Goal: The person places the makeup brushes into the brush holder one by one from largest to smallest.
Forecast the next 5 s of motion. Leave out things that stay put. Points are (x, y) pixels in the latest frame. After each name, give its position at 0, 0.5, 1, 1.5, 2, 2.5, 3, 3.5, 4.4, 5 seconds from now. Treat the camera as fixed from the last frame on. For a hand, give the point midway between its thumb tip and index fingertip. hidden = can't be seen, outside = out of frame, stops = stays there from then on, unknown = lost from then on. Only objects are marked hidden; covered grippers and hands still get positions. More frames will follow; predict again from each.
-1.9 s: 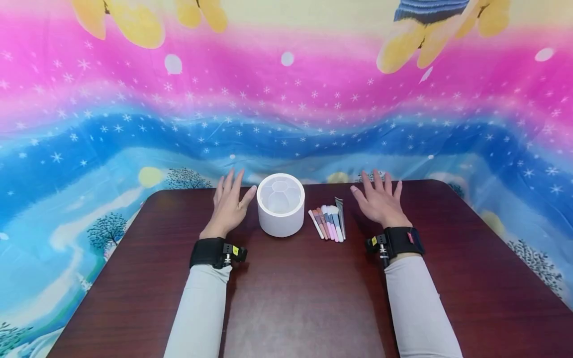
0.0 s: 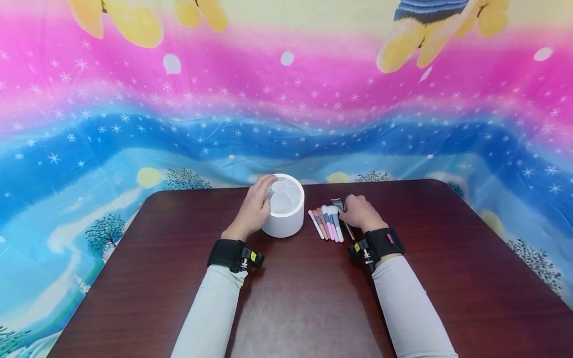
large gold makeup brush: (345, 218) (350, 220) (347, 190) (329, 158) (309, 164) (298, 175) (296, 182) stops
right hand: (349, 216) (351, 216) (351, 187) (334, 157) (314, 165) (301, 177) (313, 172) (339, 167) (341, 211) (340, 218)

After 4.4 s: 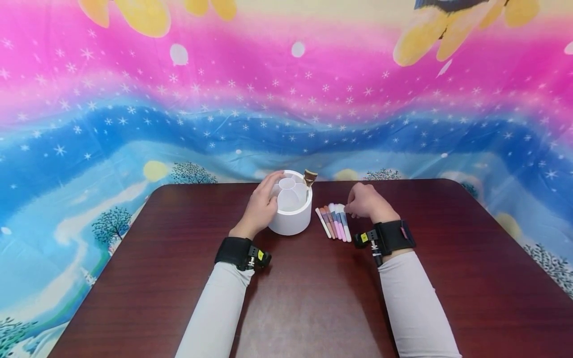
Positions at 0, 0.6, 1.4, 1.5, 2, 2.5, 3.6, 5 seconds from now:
white makeup brush with cream bristles: (345, 222) (346, 222) (347, 200) (346, 191) (329, 168) (315, 172) (305, 186) (305, 186)
right hand: (350, 210) (348, 217) (351, 195) (348, 184) (336, 163) (322, 169) (324, 173) (346, 213)

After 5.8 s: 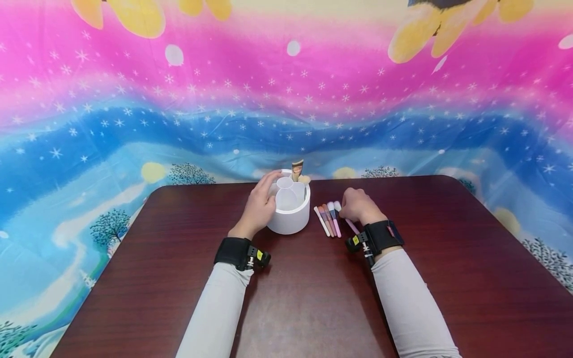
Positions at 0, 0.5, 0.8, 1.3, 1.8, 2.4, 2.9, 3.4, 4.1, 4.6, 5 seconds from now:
pink makeup brush: (349, 222) (346, 194) (334, 175) (317, 172) (304, 180) (297, 191) (304, 191) stops
right hand: (349, 214) (345, 188) (335, 171) (321, 169) (309, 179) (305, 185) (321, 176) (335, 175) (340, 202) (340, 216) (342, 214)

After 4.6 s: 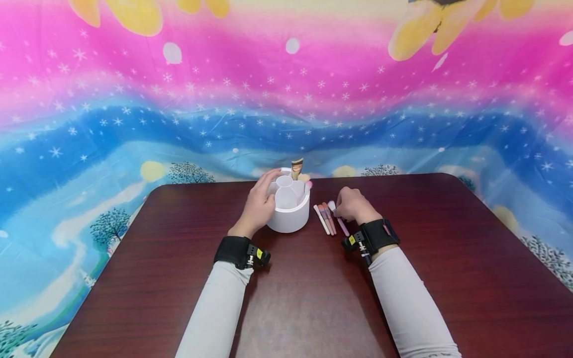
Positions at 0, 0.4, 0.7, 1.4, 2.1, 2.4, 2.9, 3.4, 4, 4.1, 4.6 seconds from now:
pink makeup brush: (339, 219) (341, 218) (343, 208) (313, 175) (304, 178) (301, 182) (297, 189) stops
right hand: (340, 215) (342, 213) (346, 202) (316, 171) (308, 176) (305, 179) (304, 179) (322, 168) (331, 180) (331, 184) (333, 203)

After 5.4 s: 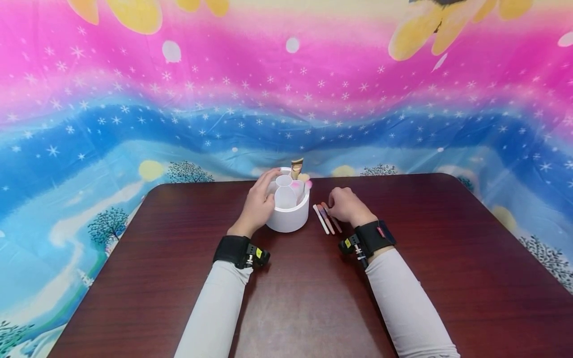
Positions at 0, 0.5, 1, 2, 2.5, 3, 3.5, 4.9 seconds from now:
dusty rose brush with orange bristles: (332, 218) (337, 218) (339, 210) (339, 195) (324, 177) (308, 176) (298, 184) (295, 203)
right hand: (333, 213) (338, 212) (343, 206) (340, 188) (326, 172) (311, 174) (301, 181) (328, 175)

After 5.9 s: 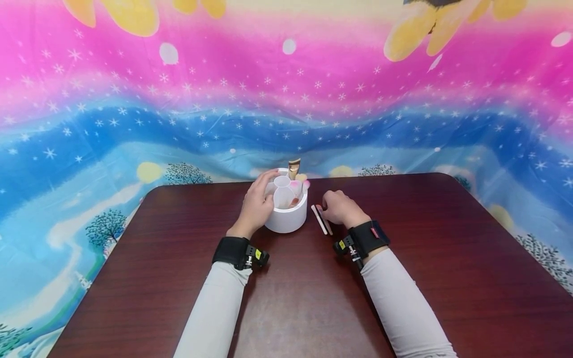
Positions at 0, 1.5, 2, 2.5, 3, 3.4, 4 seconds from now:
small beige brush with orange bristles: (325, 220) (312, 175) (299, 182) (293, 191) (286, 202) stops
right hand: (327, 213) (314, 169) (303, 176) (298, 184) (297, 186) (304, 181) (321, 187)

